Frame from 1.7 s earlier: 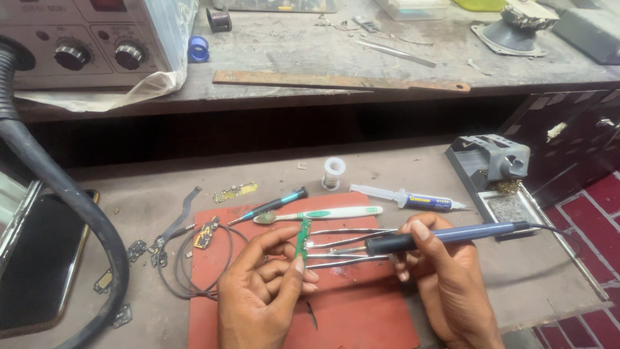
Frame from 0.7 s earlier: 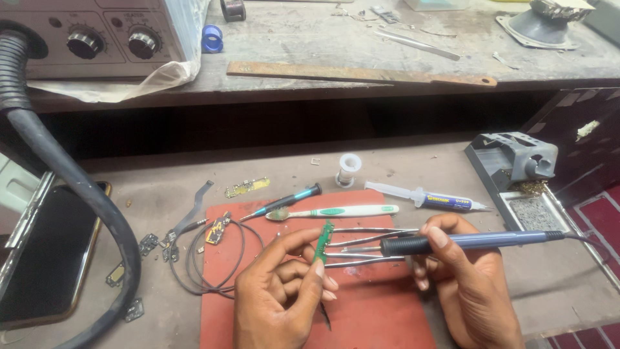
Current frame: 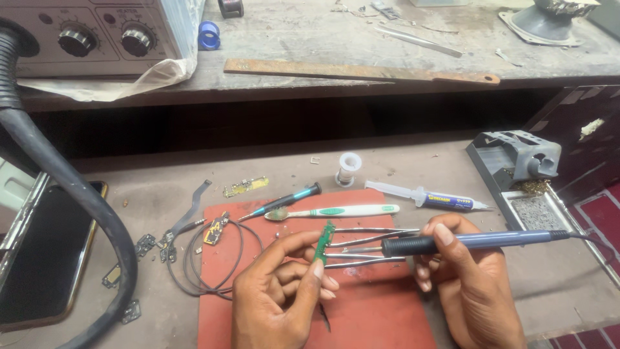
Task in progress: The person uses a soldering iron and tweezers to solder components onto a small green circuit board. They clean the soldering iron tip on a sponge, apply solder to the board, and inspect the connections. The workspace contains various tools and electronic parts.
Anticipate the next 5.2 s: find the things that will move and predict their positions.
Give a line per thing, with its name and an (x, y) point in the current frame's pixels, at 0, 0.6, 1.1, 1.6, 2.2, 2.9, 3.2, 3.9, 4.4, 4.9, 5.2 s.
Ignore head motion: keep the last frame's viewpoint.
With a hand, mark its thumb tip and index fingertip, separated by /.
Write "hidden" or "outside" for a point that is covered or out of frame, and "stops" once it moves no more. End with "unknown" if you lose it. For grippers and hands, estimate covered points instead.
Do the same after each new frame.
small green circuit board: (324, 242) (322, 238) (320, 229) (341, 224) (425, 163) (425, 170) (394, 170) (322, 172) (341, 187) (345, 217) (358, 232)
blue soldering iron: (455, 242) (461, 237) (474, 225) (487, 216) (501, 211) (513, 207) (509, 208) (484, 223) (485, 228) stops
flux syringe with blue label: (426, 199) (426, 199) (426, 199) (426, 199) (427, 199) (421, 193) (391, 194) (338, 196) stops
left hand: (319, 268)/(318, 230) (314, 260)/(314, 230) (310, 252)/(315, 220) (331, 245)/(339, 220) (398, 203)/(415, 194) (399, 199)/(402, 200) (364, 204)/(371, 203) (308, 200)/(311, 195) (324, 216)/(332, 205) (338, 233)/(341, 217) (341, 245)/(351, 231)
right hand: (440, 231)/(430, 237) (455, 223)/(436, 229) (499, 219)/(468, 218) (534, 231)/(486, 208) (545, 236)/(502, 209) (559, 239)/(516, 205) (555, 239)/(512, 205) (516, 245)/(475, 218) (518, 244)/(471, 216) (446, 225)/(421, 202) (387, 229)/(375, 202)

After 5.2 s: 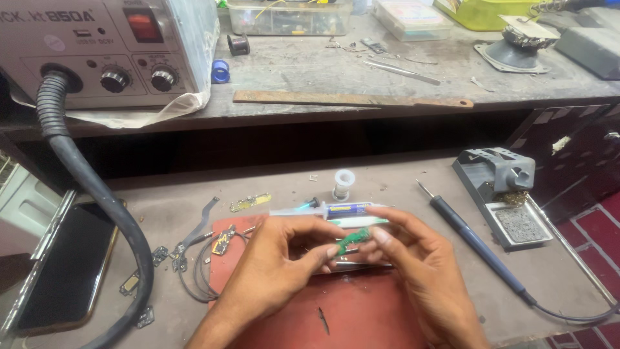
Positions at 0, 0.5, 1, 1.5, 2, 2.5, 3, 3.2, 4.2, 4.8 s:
small green circuit board: (352, 239) (340, 232) (315, 226) (322, 233) (306, 223) (307, 224) (307, 226) (308, 227) (318, 235) (321, 238)
metal tweezers: (367, 243) (367, 243) (367, 243) (343, 241) (346, 235) (361, 240) (362, 240) (362, 240) hidden hidden
tiny silver connector: (321, 253) (321, 253) (321, 253) (321, 253) (321, 253) (321, 253) (321, 253) (321, 255) (329, 247) (334, 245)
left hand: (336, 251)/(345, 239) (320, 241)/(328, 228) (300, 232)/(307, 221) (306, 240)/(314, 226) (291, 232)/(298, 216) (292, 232)/(299, 216) (291, 234)/(299, 218) (292, 233)/(299, 219) (300, 244)/(312, 236) (306, 249)/(315, 230)
right hand: (377, 237)/(367, 213) (363, 231)/(354, 222) (347, 254)/(346, 240) (354, 254)/(347, 241) (350, 249)/(345, 240) (326, 258)/(323, 249) (330, 253)/(330, 247) (325, 257)/(323, 249) (335, 245)/(326, 249) (341, 242)/(329, 247)

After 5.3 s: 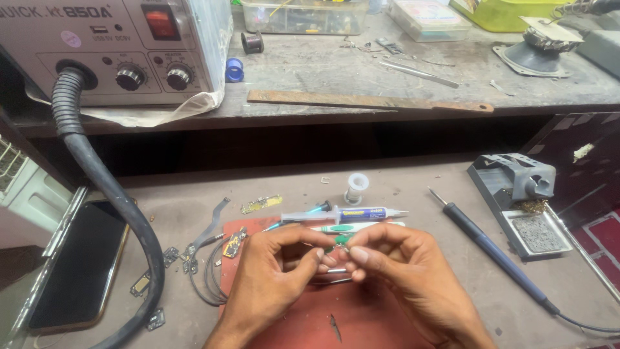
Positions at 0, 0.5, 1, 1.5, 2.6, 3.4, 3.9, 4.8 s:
left hand: (320, 252)/(335, 243) (321, 252)/(332, 238) (318, 248)/(327, 230) (320, 249)/(326, 233) (326, 253)/(331, 237) stops
right hand: (356, 251)/(348, 249) (356, 255)/(348, 246) (360, 252)/(350, 243) (355, 249)/(368, 221) (351, 251)/(355, 227) (347, 259)/(347, 236) (346, 261)/(345, 223) (346, 259)/(346, 225)

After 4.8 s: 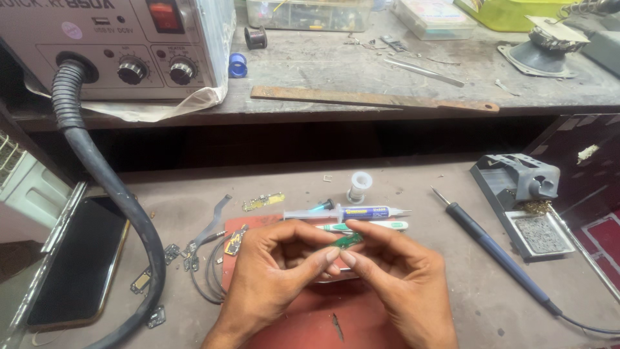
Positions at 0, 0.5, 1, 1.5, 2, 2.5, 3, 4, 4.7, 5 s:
right hand: (351, 258)/(350, 224) (351, 258)/(349, 226) (355, 251)/(352, 226) (359, 251)/(355, 225) (363, 250)/(356, 228) (353, 253)/(357, 228) (351, 252)/(349, 225) (349, 258)/(350, 224) stops

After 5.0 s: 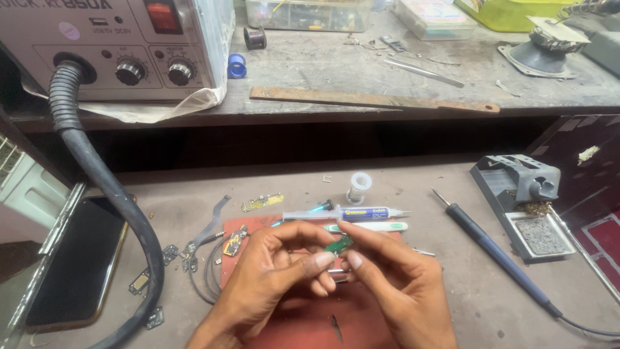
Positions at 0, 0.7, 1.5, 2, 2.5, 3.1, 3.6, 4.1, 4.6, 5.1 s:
small green circuit board: (338, 245) (341, 243) (360, 273) (365, 274) (371, 264) (351, 258) (347, 250) (349, 250) stops
left hand: (327, 257)/(336, 245) (327, 258)/(331, 243) (341, 290)/(346, 289) (351, 288)/(356, 282) (348, 285)/(360, 274) (344, 267)/(351, 245) (340, 254)/(351, 240) (340, 252)/(349, 244) (342, 255)/(352, 249) (343, 253)/(354, 253)
right hand: (351, 259)/(344, 224) (362, 259)/(358, 237) (374, 262)/(371, 248) (376, 264)/(371, 257) (375, 265)/(378, 251) (370, 254)/(371, 243) (360, 248)/(359, 245) (359, 248)/(358, 244) (362, 249)/(362, 245) (364, 251)/(363, 242)

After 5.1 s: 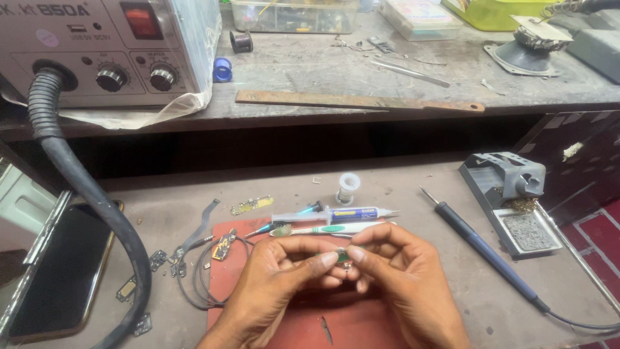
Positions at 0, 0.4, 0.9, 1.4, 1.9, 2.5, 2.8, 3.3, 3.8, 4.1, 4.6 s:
small green circuit board: (342, 255) (346, 254) (348, 252) (352, 253) (356, 252) (339, 231) (344, 234) (348, 233) (340, 230) (325, 221) (323, 207)
blue soldering iron: (480, 245) (480, 245) (480, 245) (480, 245) (480, 245) (480, 245) (480, 242) (484, 243) (505, 220) (500, 218) (479, 213)
left hand: (331, 257)/(343, 256) (335, 258)/(347, 255) (341, 255)/(350, 254) (343, 255)/(354, 253) (349, 258)/(356, 255) (329, 241)/(333, 236) (334, 242)/(336, 238) (336, 242)/(339, 236) (330, 238)/(333, 234) (321, 227)/(323, 220) (337, 210)/(338, 202)
right hand: (353, 254)/(352, 244) (358, 251)/(358, 238) (358, 249)/(361, 236) (364, 249)/(367, 234) (366, 251)/(375, 233) (428, 230)/(437, 209) (465, 236)/(481, 225) (472, 245)/(475, 238) (499, 221)/(498, 210) (498, 218)/(501, 208) (466, 217)/(463, 203)

